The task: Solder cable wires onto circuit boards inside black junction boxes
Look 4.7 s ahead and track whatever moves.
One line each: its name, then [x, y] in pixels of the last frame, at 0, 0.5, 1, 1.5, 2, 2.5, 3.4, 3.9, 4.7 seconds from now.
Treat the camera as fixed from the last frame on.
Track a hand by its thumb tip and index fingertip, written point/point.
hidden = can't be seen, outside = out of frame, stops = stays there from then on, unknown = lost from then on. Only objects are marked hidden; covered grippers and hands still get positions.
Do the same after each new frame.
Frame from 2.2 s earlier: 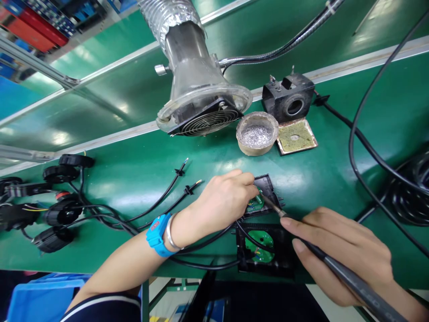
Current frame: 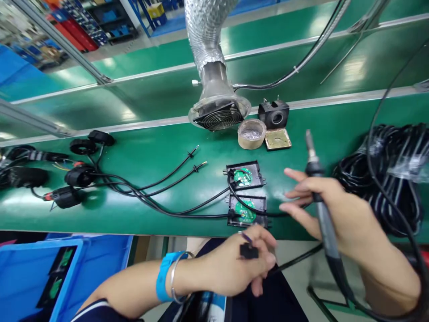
soldering iron: [322, 210] [288, 178] [296, 197] [292, 232] [293, 215] [284, 208] [303, 232] stops
black junction box with green circuit board: [244, 176] [237, 166] [226, 150] stops
coiled black power cable: [406, 179] [350, 166] [395, 172] [380, 180] [371, 186] [364, 183] [341, 180] [340, 182] [350, 185]
coiled black power cable: [362, 165] [355, 166] [349, 169] stops
left hand: [282, 253]/[273, 246] [210, 203]/[238, 192] [259, 198]/[251, 218] [255, 197]/[252, 194] [253, 204]/[254, 206] [247, 199]/[249, 203] stops
right hand: [289, 207]/[295, 193] [274, 182]/[274, 173] [263, 191]/[276, 177] [263, 229]/[276, 226] [269, 212]/[275, 203] [270, 203]/[269, 193] [288, 228]/[277, 209] [288, 230]/[277, 211] [286, 222]/[285, 203]

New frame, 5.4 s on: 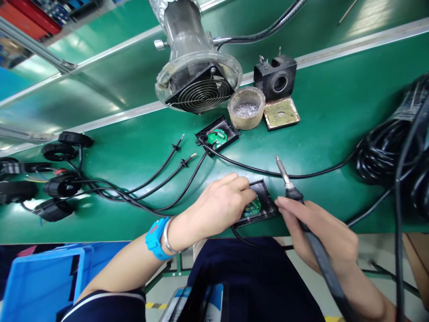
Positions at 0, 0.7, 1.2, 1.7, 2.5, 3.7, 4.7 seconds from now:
soldering iron: [308, 234] [324, 245] [323, 248] [336, 258] [365, 85] [290, 100] [290, 100]
black junction box with green circuit board: [256, 204] [254, 203] [254, 204] [257, 203] [257, 202] [248, 201] [246, 209]
coiled black power cable: [417, 170] [408, 174] [405, 173] [415, 175] outside outside [409, 164]
left hand: [247, 196]/[252, 198] [248, 196]/[250, 202] [249, 197]/[247, 204] [249, 197]/[247, 205] [245, 198]/[244, 204] [241, 229]/[240, 179] [245, 229]/[250, 207]
right hand: [289, 216]/[284, 201] [304, 236]/[289, 219] [302, 237]/[285, 223] [314, 242]/[299, 230] [313, 94]/[313, 83] [263, 220]/[262, 220] [273, 211]/[265, 216]

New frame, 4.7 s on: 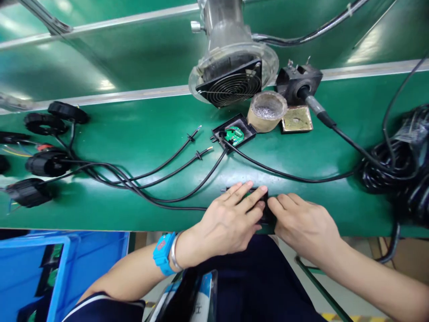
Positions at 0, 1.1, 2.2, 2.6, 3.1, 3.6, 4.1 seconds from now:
black junction box with green circuit board: [234, 133] [234, 133] [239, 176] [237, 178] [233, 175] [234, 172] [231, 172]
black junction box with green circuit board: [258, 207] [249, 208] [243, 215] stops
coiled black power cable: [416, 179] outside hidden hidden hidden hidden hidden
coiled black power cable: [392, 161] [392, 161] [391, 159] [379, 160] [385, 164] [387, 164] [386, 173]
left hand: [259, 226]/[264, 205] [245, 231]/[257, 205] [224, 187]/[243, 163] [227, 193]/[244, 170] [237, 200]/[244, 176] [238, 193]/[246, 167] [223, 209]/[216, 179]
right hand: [287, 211]/[278, 215] [245, 166]/[247, 162] [254, 171]/[261, 179] [253, 170]/[262, 179] [256, 173]/[261, 180] [255, 172]/[257, 171] [246, 174]/[237, 170]

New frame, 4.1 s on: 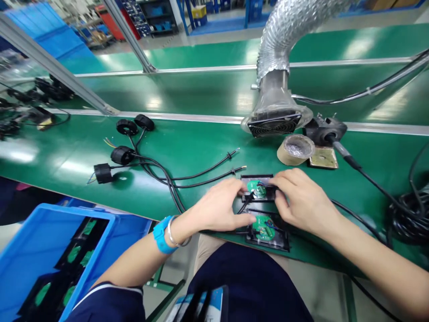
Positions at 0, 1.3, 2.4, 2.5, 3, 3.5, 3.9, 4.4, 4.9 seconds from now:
black junction box with green circuit board: [258, 189] [254, 186] [256, 190] [256, 190] [257, 189] [257, 190] [257, 190] [265, 180] [265, 184]
black cable with round cap: [181, 178] [181, 178] [181, 178] [181, 178] [181, 178] [181, 178] [181, 178] [172, 165] [181, 174]
left hand: [254, 218]/[249, 191] [234, 180]/[235, 180] [235, 186]/[238, 188] [235, 187]/[240, 189] [237, 187]/[238, 189] [238, 188]/[236, 191] [237, 176]/[237, 173] [191, 120]/[191, 114] [201, 169]/[207, 166]
right hand: [276, 191]/[268, 187] [244, 185]/[244, 182] [242, 185]/[249, 187] [244, 185]/[249, 188] [254, 195]/[253, 185] [249, 189]/[246, 182] [245, 189]/[245, 185] [255, 183]/[256, 180] [257, 187]/[258, 186]

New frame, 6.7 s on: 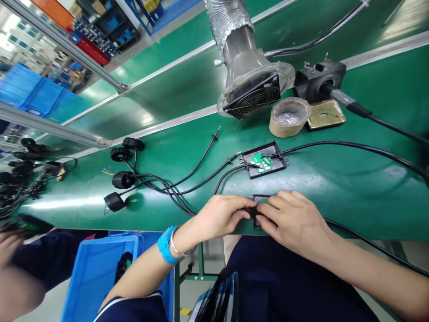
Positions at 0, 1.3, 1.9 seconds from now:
left hand: [249, 213]/[256, 206] [247, 212]/[251, 210] [250, 214]/[251, 216]
right hand: [261, 213]/[264, 214] [258, 211]/[264, 206] [269, 218]/[270, 207]

